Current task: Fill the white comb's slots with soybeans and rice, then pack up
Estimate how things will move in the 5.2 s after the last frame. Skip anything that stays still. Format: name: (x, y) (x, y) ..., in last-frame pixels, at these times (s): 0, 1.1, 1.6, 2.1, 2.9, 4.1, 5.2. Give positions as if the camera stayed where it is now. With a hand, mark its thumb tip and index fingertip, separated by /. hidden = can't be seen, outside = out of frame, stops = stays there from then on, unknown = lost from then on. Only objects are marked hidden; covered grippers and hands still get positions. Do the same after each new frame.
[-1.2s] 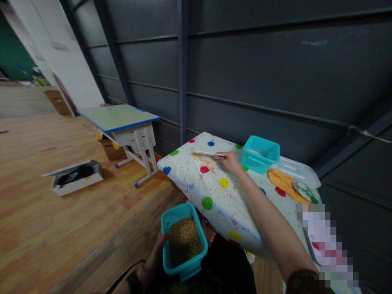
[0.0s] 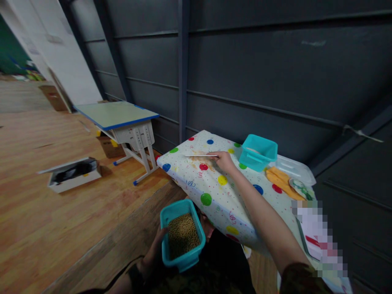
teal container of soybeans: (182, 234) (188, 218) (189, 216) stops
white slotted comb: (201, 156) (216, 165) (214, 167) (207, 170) (223, 168) (211, 164) hidden
left hand: (172, 226)/(177, 219) (178, 215)/(175, 210) unknown
right hand: (212, 158)/(205, 156) (228, 174)/(225, 174) (226, 175)/(223, 174) (220, 178)/(216, 177) (235, 176)/(236, 184) (222, 170)/(223, 175) unknown

